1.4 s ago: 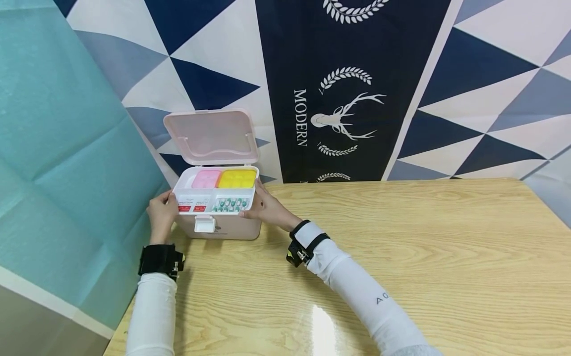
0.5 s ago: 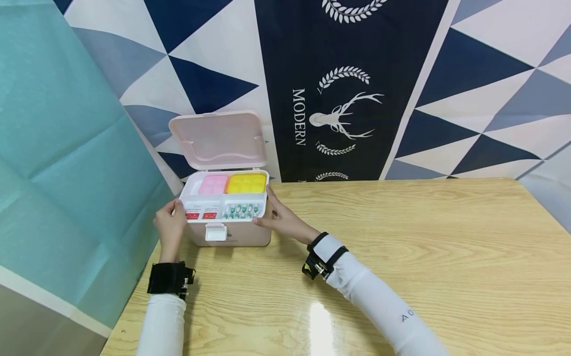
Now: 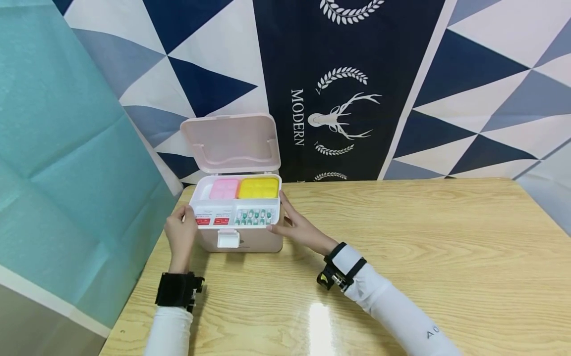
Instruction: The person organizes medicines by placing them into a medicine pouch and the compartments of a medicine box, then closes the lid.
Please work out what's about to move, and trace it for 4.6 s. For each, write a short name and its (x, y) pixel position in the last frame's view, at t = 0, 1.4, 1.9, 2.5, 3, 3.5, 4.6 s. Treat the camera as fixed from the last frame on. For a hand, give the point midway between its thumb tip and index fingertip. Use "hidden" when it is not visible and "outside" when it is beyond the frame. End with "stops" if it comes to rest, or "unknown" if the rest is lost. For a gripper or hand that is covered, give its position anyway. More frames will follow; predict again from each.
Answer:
pink plastic medicine box with hinged lid: (236, 208) (287, 217) (310, 223) (332, 237) (342, 240) (348, 239) (349, 239)
left hand: (198, 206) (247, 213) (266, 218) (286, 235) (296, 238) (301, 237) (305, 202)
right hand: (284, 206) (344, 220) (368, 228) (399, 244) (411, 247) (416, 246) (401, 203)

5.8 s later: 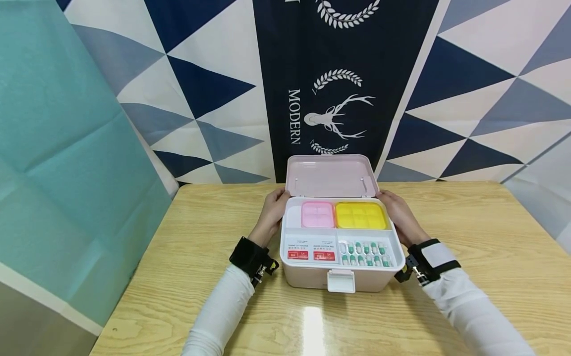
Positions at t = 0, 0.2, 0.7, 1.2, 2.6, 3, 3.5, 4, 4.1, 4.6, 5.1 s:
left hand: (299, 189) (299, 188) (297, 179) (297, 175) (291, 195) (291, 212) (294, 227) (299, 225) (299, 226) (318, 247) (335, 257)
right hand: (387, 190) (387, 189) (389, 179) (390, 175) (413, 202) (414, 224) (409, 236) (404, 234) (403, 235) (393, 246) (371, 260)

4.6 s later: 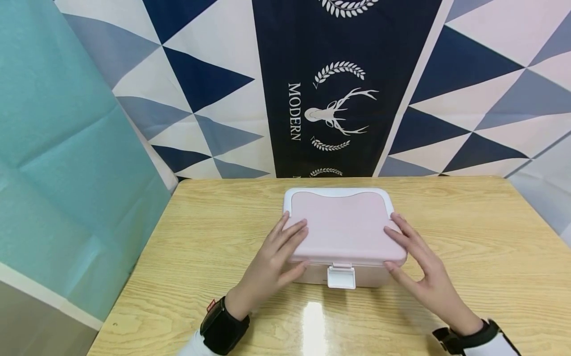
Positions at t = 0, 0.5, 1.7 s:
left hand: (317, 247) (334, 257) unknown
right hand: (394, 246) (372, 260) unknown

